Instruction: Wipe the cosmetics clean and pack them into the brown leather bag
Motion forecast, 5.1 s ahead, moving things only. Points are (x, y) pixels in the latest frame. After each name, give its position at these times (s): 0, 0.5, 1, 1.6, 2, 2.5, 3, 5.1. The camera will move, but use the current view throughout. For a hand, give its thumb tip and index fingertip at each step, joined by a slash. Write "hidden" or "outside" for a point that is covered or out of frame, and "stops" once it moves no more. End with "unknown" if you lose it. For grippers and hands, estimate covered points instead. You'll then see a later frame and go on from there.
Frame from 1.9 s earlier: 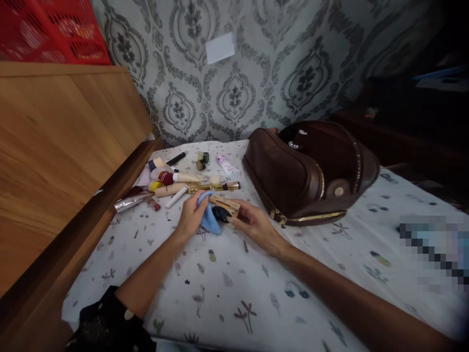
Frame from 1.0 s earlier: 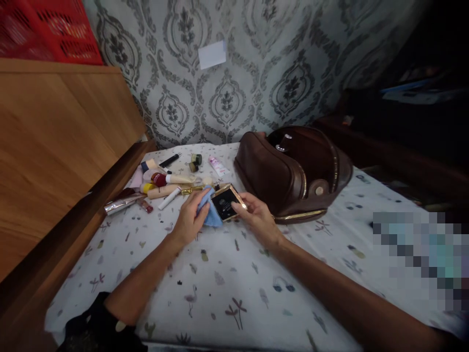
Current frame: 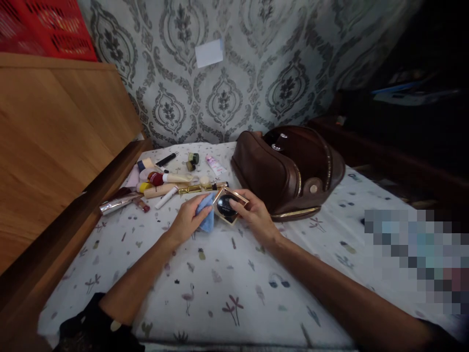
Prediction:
blue cleaning cloth: (206, 214) (203, 209) (210, 213) (212, 205) (215, 206) (223, 214) (214, 202) (204, 212)
left hand: (212, 206)/(215, 196) (207, 198)/(207, 191) (213, 206)/(213, 193) (209, 209)/(218, 192) (207, 211)/(221, 203) (217, 222)/(231, 213) (208, 209)/(218, 190) (200, 208)/(203, 200)
right hand: (229, 201)/(230, 195) (223, 207)/(224, 205) (238, 190)/(226, 188) (227, 199)/(219, 196) (233, 195)/(226, 194) (239, 191)/(233, 192) (230, 199)/(232, 200) (228, 208)/(227, 206)

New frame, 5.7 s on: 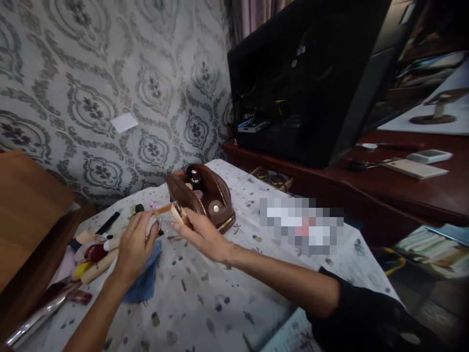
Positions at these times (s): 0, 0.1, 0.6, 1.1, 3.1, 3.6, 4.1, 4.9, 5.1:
blue cleaning cloth: (144, 277) (144, 277) (144, 277) (144, 277) (144, 277) (144, 277) (144, 277) (126, 283) (124, 255)
black and gold compact case: (168, 219) (180, 201) (195, 179) hidden hidden hidden (203, 188) stops
left hand: (158, 223)/(159, 214) (172, 212)/(172, 200) (194, 213)/(194, 196) (192, 213)/(192, 197) (191, 215)/(191, 198) (192, 215)/(192, 197) (174, 226)/(174, 208) (133, 256)/(133, 265) (130, 237)/(132, 240)
right hand: (174, 225)/(182, 228) (186, 204)/(191, 208) (199, 186)/(201, 183) (198, 191)/(198, 187) (198, 195)/(200, 187) unknown

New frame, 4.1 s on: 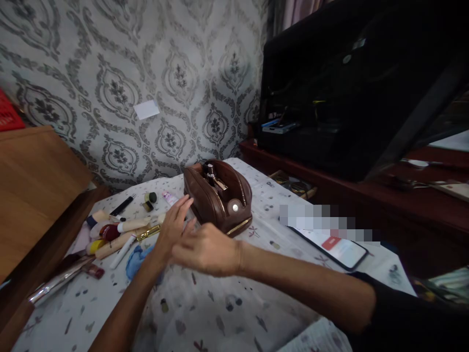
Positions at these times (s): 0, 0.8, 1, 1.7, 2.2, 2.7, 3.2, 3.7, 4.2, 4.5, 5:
blue cleaning cloth: (137, 261) (139, 268) (140, 240) (171, 213) (216, 216) (166, 228) (102, 215) (106, 248) (134, 259) (151, 263) (170, 250)
red jar with amber-gold lid: (109, 232) (109, 232) (109, 232) (109, 232) (109, 232) (109, 232) (109, 232) (109, 229) (139, 236) (170, 249) (183, 248)
left hand: (191, 219)/(192, 200) (146, 241)/(145, 250) (144, 223)/(146, 226) (168, 204)/(177, 198) (201, 208)/(211, 206) (156, 216)/(164, 214) (93, 201)/(92, 200) (112, 234)/(112, 223) (140, 243)/(140, 227) (166, 250)/(166, 240) (177, 254)/(179, 242)
right hand: (173, 248)/(180, 252) (166, 258)/(173, 268) (166, 255)/(171, 265) (169, 255)/(174, 264) (170, 269)/(169, 275) (169, 266)/(179, 274) (167, 262)/(179, 270) (167, 262)/(177, 272) (168, 258)/(169, 262) (175, 246)/(172, 236) (175, 259)/(173, 230)

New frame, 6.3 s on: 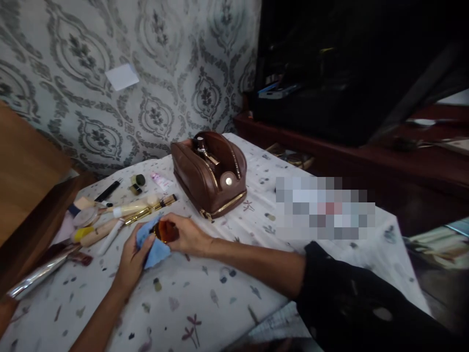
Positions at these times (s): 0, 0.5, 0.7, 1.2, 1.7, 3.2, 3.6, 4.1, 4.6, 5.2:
blue cleaning cloth: (153, 245) (135, 253) (144, 255) (142, 235) (147, 234) (149, 207) (214, 187) (215, 196) (214, 200) (214, 201)
red jar with amber-gold lid: (166, 231) (157, 244) (160, 241) (154, 238) (159, 225) (166, 185) (217, 122) hidden hidden hidden
left hand: (155, 232)/(156, 224) (142, 229)/(150, 235) (147, 241)/(156, 245) (142, 223)/(151, 235) (155, 236)/(160, 231) (162, 202)/(160, 194) (206, 188)/(220, 168) (202, 202)/(232, 179) (198, 207)/(236, 185) (197, 206)/(234, 187)
right hand: (161, 247)/(158, 227) (153, 261)/(146, 233) (155, 256)/(148, 229) (155, 252)/(150, 230) (157, 228)/(162, 226) (168, 204)/(162, 169) (213, 130)/(213, 115) (214, 172)/(209, 172) (209, 173)/(206, 172) (208, 170)/(207, 171)

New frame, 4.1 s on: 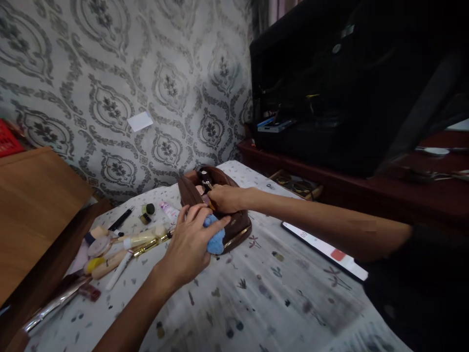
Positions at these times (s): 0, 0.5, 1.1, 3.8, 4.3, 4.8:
blue cleaning cloth: (215, 236) (214, 240) (214, 241) (187, 266) (189, 278) hidden
left hand: (203, 241)/(230, 219) (199, 246)/(234, 225) (198, 245)/(233, 227) (177, 278)/(190, 261) (188, 281)/(189, 266) (169, 266)/(175, 256)

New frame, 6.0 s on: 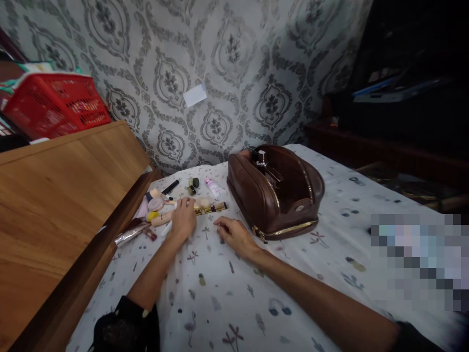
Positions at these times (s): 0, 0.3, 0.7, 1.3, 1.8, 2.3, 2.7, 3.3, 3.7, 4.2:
blue cleaning cloth: hidden hidden hidden hidden hidden (171, 219) (202, 232) (206, 232) (208, 241) (201, 240)
small jar with yellow lid: (152, 216) (152, 216) (152, 216) (152, 216) (152, 216) (176, 213) (214, 237) (217, 231) (216, 236) (213, 239)
left hand: (192, 212)/(196, 204) (188, 209)/(191, 203) (190, 211)/(197, 198) (152, 216)/(149, 214) (154, 214)/(147, 213) (177, 215)/(172, 207) (212, 225)/(209, 229) (212, 218)/(214, 219) (215, 222)/(216, 223) (209, 217)/(206, 221)
right hand: (219, 229)/(212, 227) (218, 228)/(213, 228) (217, 229)/(212, 228) (218, 229)/(213, 229) (218, 229)/(213, 230) (219, 232)/(211, 229) (210, 245)/(209, 226) (218, 241)/(214, 224) (217, 247)/(211, 228) (210, 252)/(207, 233)

